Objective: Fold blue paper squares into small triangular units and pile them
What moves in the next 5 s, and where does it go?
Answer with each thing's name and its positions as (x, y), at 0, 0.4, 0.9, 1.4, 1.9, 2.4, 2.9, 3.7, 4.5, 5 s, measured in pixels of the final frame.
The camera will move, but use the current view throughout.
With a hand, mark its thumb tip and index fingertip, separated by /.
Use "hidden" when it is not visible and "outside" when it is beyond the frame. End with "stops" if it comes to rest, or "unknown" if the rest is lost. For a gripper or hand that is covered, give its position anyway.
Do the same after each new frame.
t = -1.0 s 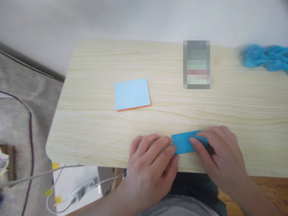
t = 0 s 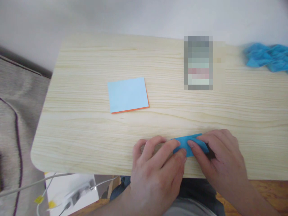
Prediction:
blue folded paper: (188, 145) (187, 145) (187, 145) (188, 146) (189, 147) (189, 150) (188, 155) (191, 165) (189, 160) (189, 160)
left hand: (181, 160)/(187, 154) (180, 160)/(188, 155) (182, 163)/(192, 149) (180, 163)/(191, 151) (179, 170)/(192, 158) (183, 185)/(192, 166) (179, 184)/(192, 172) (185, 188)/(192, 183) (182, 176)/(178, 172) (182, 177)/(178, 171)
right hand: (191, 145)/(196, 145) (194, 144)/(197, 145) (192, 143)/(195, 145) (193, 143)/(196, 146) (192, 142)/(196, 137) (197, 143)/(208, 130) (207, 154)/(215, 140) (207, 170)/(199, 161) (193, 170)/(194, 166) (195, 171)/(194, 165)

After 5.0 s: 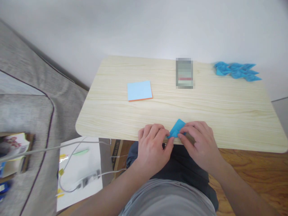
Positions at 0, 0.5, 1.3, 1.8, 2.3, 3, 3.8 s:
left hand: (172, 138)/(170, 136) (175, 138)/(174, 139) (175, 132)/(171, 135) (175, 132)/(171, 135) (172, 133)/(170, 133) (171, 130)/(178, 132) (174, 135)/(178, 134)
right hand: (181, 135)/(181, 133) (183, 139)/(181, 137) (182, 135)/(184, 136) (182, 135)/(184, 136) (183, 136)/(177, 132) (189, 147)/(183, 143) (182, 136)/(182, 135)

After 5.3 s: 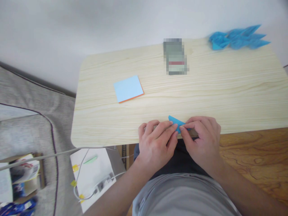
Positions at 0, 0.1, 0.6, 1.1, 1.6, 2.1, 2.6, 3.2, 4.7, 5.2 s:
left hand: (175, 134)/(179, 127) (175, 134)/(179, 127) (175, 135)/(179, 127) (175, 136)/(180, 126) (175, 134)/(179, 126) (177, 132)/(178, 127) (177, 133)/(178, 127) (177, 132)/(179, 127) (179, 132)/(179, 128) (172, 128)/(180, 125)
right hand: (183, 128)/(185, 129) (183, 127)/(185, 129) (183, 127)/(186, 129) (182, 127)/(186, 129) (182, 128)/(186, 127) (183, 129)/(184, 128) (185, 129)/(186, 127) (185, 132)/(183, 127) (188, 139)/(186, 130) (189, 141)/(186, 136)

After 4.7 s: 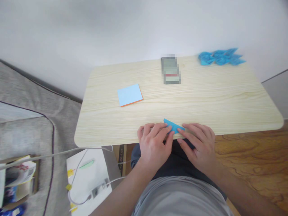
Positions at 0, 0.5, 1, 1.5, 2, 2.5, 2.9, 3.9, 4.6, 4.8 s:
blue folded paper: (174, 127) (174, 126) (174, 126) (173, 126) (172, 127) (172, 127) (172, 128) (174, 127) (174, 134) (174, 133)
left hand: (173, 132)/(173, 129) (166, 128)/(174, 126) (168, 121)/(174, 121) (167, 122)/(170, 121) (168, 123)/(169, 122) (168, 124)/(170, 123) (168, 125)/(171, 120) (172, 128)/(173, 122) (174, 141)/(174, 136) (174, 140)/(172, 137)
right hand: (181, 140)/(179, 131) (182, 142)/(179, 136) (181, 133)/(178, 127) (179, 126)/(176, 121) (179, 127)/(174, 126) (180, 127)/(174, 125) (179, 126)/(174, 125) (182, 141)/(178, 127) (182, 140)/(177, 135) (182, 140)/(176, 135)

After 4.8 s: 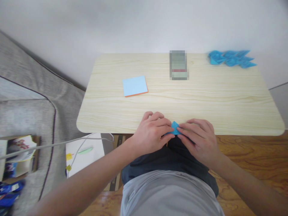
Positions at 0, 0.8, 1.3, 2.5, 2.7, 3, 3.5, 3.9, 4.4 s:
blue folded paper: (175, 128) (175, 126) (177, 127) (175, 127) (176, 127) (175, 127) (176, 137) (178, 133) (177, 129)
left hand: (175, 134)/(173, 132) (172, 129)/(173, 129) (172, 129)/(175, 128) (170, 129)/(176, 127) (170, 129)/(174, 127) (166, 130)/(171, 131) (168, 142)/(174, 142) (175, 134)/(176, 132) (173, 124)/(174, 124)
right hand: (182, 136)/(177, 130) (181, 128)/(181, 129) (186, 127)/(187, 127) (181, 128)/(180, 125) (178, 128)/(180, 125) (185, 126)/(183, 123) (184, 139)/(179, 136) (183, 135)/(179, 136) (185, 127)/(184, 125)

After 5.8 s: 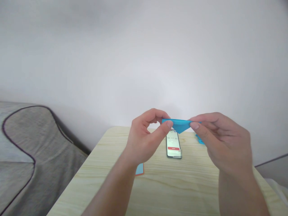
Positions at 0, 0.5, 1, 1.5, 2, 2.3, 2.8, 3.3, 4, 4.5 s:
blue folded paper: (179, 125) (183, 129) (183, 130) (181, 131) (178, 129) (182, 133) (181, 135) (187, 138) (184, 139) (182, 138)
left hand: (173, 124)/(170, 122) (178, 130)/(177, 130) (179, 130)/(180, 131) (177, 129)/(174, 132) (173, 126)/(172, 128) (181, 132)/(180, 130) (183, 133)/(183, 129) (191, 135)/(189, 129) (187, 135)/(189, 131) (182, 129)/(181, 133)
right hand: (194, 125)/(193, 122) (187, 130)/(187, 128) (188, 133)/(187, 130) (193, 130)/(189, 133) (190, 130)/(189, 133) (184, 132)/(182, 133) (184, 132)/(181, 134) (188, 129)/(183, 139) (186, 133)/(182, 135) (182, 135)/(178, 134)

